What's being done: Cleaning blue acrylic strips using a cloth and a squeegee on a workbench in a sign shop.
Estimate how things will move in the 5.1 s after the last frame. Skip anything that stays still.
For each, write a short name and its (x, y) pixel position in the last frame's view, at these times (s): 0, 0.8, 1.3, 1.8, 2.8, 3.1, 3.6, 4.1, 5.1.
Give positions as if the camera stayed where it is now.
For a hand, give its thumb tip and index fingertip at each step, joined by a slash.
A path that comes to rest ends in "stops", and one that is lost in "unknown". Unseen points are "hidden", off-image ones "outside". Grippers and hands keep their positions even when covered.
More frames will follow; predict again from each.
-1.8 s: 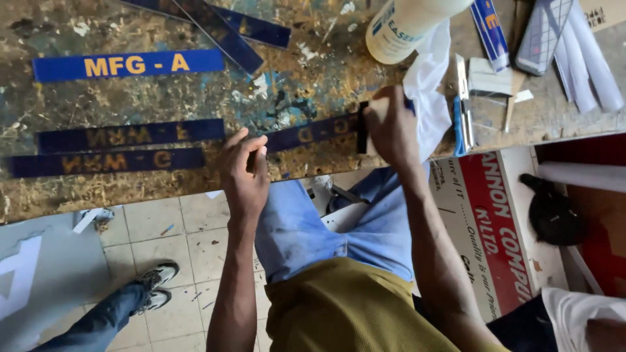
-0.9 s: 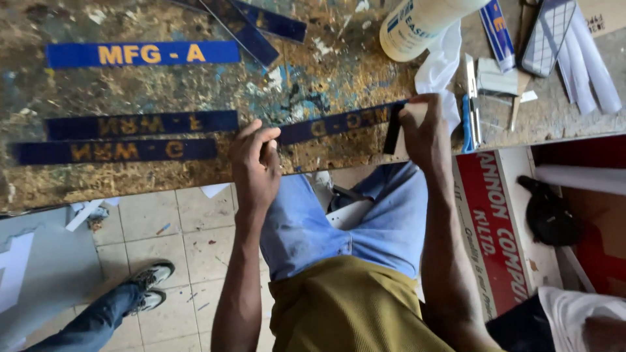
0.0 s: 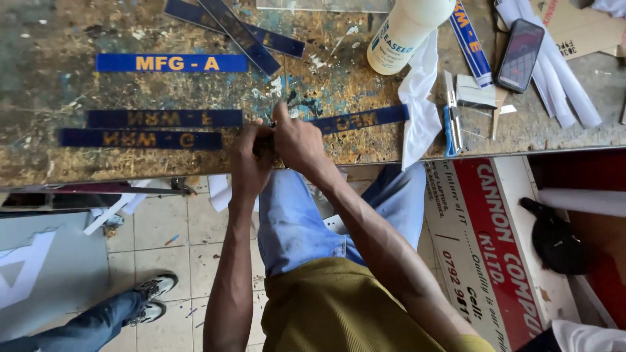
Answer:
white squeegee with black edge: (308, 157) (308, 191) (389, 125) (292, 137) (286, 134) (396, 121) (324, 125) (284, 126) (365, 176)
blue acrylic strip lettered MFG - D: (337, 123) (344, 123) (336, 119) (342, 116) (347, 120) (342, 120) (363, 110) (343, 117) (348, 122)
left hand: (269, 137)/(274, 127) (263, 160)/(281, 181) (273, 149)/(273, 131) (277, 147)/(276, 133) (276, 149)/(274, 136) (278, 150)/(280, 135) (273, 149)/(280, 136) (274, 149)/(277, 136) (350, 161)/(350, 181)
right hand: (276, 129)/(275, 120) (302, 183)/(298, 167) (381, 112)/(393, 100) (288, 133)/(291, 119) (283, 135)/(284, 117) (385, 109)/(400, 97) (313, 114)/(321, 103) (281, 121)/(281, 107) (357, 154)/(352, 151)

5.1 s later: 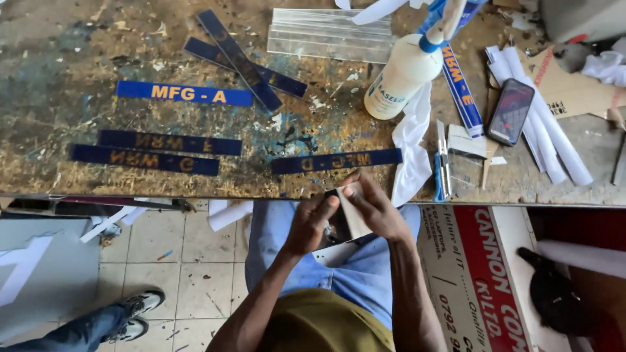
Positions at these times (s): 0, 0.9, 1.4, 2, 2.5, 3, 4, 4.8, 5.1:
white squeegee with black edge: (349, 214) (382, 167) (325, 168) (314, 166) (370, 162) (279, 158) (298, 173) (382, 166) (410, 174)
blue acrylic strip lettered MFG - D: (336, 161) (334, 160) (311, 160) (350, 156) (330, 158) (334, 156) (336, 157) (342, 158) (336, 158)
left hand: (335, 199)/(335, 218) (262, 178)/(263, 160) (261, 182)/(270, 165) (263, 183)/(266, 162) (267, 186)/(271, 162) (265, 184)/(265, 162) (259, 177)/(258, 158) (300, 131)/(302, 113) (301, 131)/(300, 110)
right hand: (343, 193)/(339, 189) (376, 150)/(387, 142) (318, 155)/(327, 146) (297, 151)/(307, 140) (363, 147)/(375, 139) (275, 153)/(279, 142) (290, 163)/(299, 148) (375, 156)/(388, 146) (413, 157)/(425, 154)

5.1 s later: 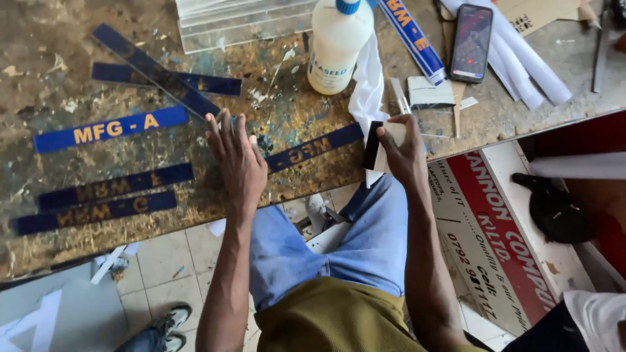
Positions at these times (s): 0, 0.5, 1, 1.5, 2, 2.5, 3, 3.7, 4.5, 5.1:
white squeegee with black edge: (380, 148) (275, 165) (364, 131) (341, 181) (346, 178) (310, 198) (257, 187) (300, 131) (320, 139) (320, 139)
blue acrylic strip lettered MFG - D: (298, 154) (310, 145) (283, 159) (272, 167) (272, 162) (238, 150) (138, 166) (122, 164) stops
blue acrylic strip lettered MFG - C: (156, 72) (156, 72) (156, 72) (156, 72) (156, 72) (156, 72) (156, 72) (156, 72) (138, 77) (158, 84)
blue acrylic strip lettered MFG - F: (166, 79) (166, 79) (166, 79) (166, 79) (166, 79) (166, 79) (166, 79) (166, 79) (149, 80) (154, 86)
left hand: (251, 137)/(242, 116) (236, 145)/(225, 125) (239, 144)/(223, 127) (293, 194)/(293, 178) (261, 192)/(255, 177) (238, 164)/(225, 151) (180, 176)/(161, 163) (208, 139)/(202, 125) (208, 131)/(186, 120) (209, 115)/(215, 118)
right hand: (378, 130)/(390, 122) (267, 158)/(269, 142) (355, 117)/(368, 105) (331, 165)/(337, 146) (331, 161)/(344, 136) (289, 191)/(307, 157) (233, 177)/(247, 138) (284, 122)/(286, 103) (216, 125)/(213, 94) (219, 121)/(224, 102)

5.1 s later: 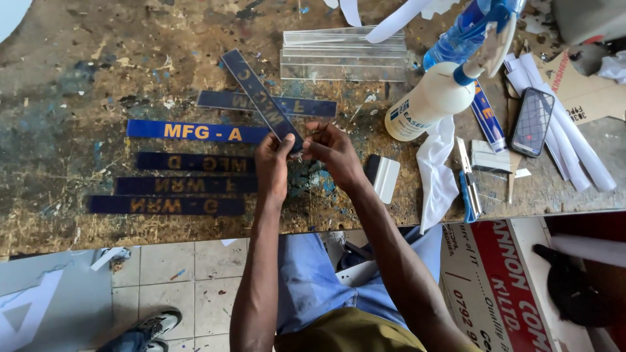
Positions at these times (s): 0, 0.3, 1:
blue acrylic strip lettered MFG - C: (263, 102) (267, 102) (285, 99)
blue acrylic strip lettered MFG - F: (267, 104) (271, 107) (309, 119)
left hand: (290, 135)/(293, 138) (302, 146)/(300, 149) (316, 157)/(313, 151)
right hand: (305, 144)/(309, 128) (324, 143)/(320, 134) (353, 141)/(351, 140)

